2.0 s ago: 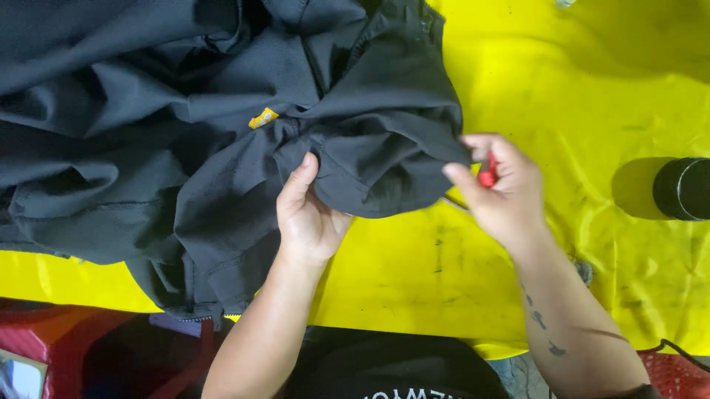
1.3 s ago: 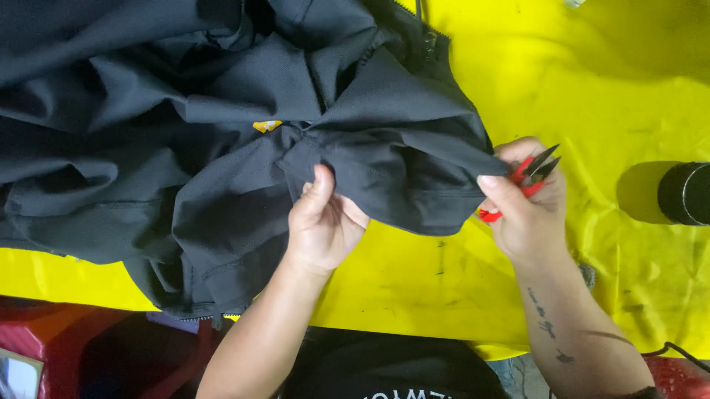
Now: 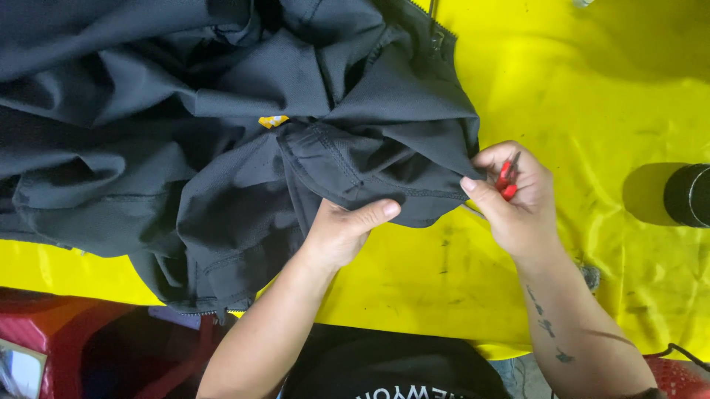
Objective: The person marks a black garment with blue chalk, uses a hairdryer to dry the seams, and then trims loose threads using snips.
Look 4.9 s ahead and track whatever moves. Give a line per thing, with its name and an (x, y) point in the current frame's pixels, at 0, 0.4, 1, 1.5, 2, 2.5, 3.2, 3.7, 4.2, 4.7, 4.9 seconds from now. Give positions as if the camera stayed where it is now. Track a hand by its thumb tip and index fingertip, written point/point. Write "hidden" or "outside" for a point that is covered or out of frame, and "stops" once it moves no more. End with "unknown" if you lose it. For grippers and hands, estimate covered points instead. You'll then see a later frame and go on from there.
red-handled thread snips: (507, 177) (505, 180) (472, 204) (448, 211) (448, 212) (459, 204) (450, 209) stops
left hand: (391, 202)/(381, 151) (408, 215)/(394, 164) (409, 203)/(392, 167) (409, 205)/(408, 183) (411, 206)/(406, 171) (410, 205)/(406, 174) (398, 195)/(394, 172) (408, 202)/(405, 182) stops
right hand: (467, 182)/(473, 168) (466, 183)/(472, 169) (449, 217)/(460, 184) (427, 218)/(430, 194) (423, 218)/(430, 196) (431, 204)/(436, 189) (422, 222)/(429, 194) (424, 217)/(432, 191) (424, 215)/(431, 195) stops

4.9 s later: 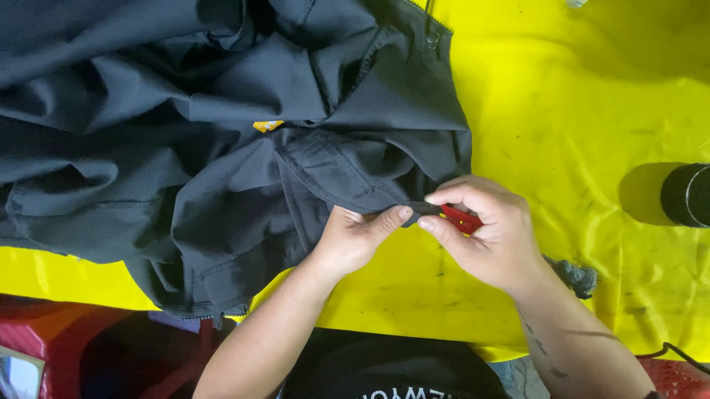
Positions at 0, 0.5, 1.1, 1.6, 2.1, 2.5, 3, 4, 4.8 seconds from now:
red-handled thread snips: (445, 214) (456, 206) (452, 213) (452, 215) (452, 217) (451, 216) (480, 179) (489, 199) (511, 184)
left hand: (406, 210)/(402, 188) (405, 210)/(403, 171) (401, 210)/(399, 172) (405, 211)/(403, 175) (406, 216)/(404, 178) (409, 214)/(405, 175) (396, 205)/(390, 163) (422, 240)/(411, 176) (385, 162)/(426, 153)
right hand: (419, 219)/(428, 204) (433, 210)/(438, 195) (426, 221)/(434, 198) (425, 222)/(431, 202) (425, 224)/(431, 204) (423, 222)/(431, 204) (461, 191)/(471, 165) (439, 201)/(476, 136) (516, 145)/(490, 156)

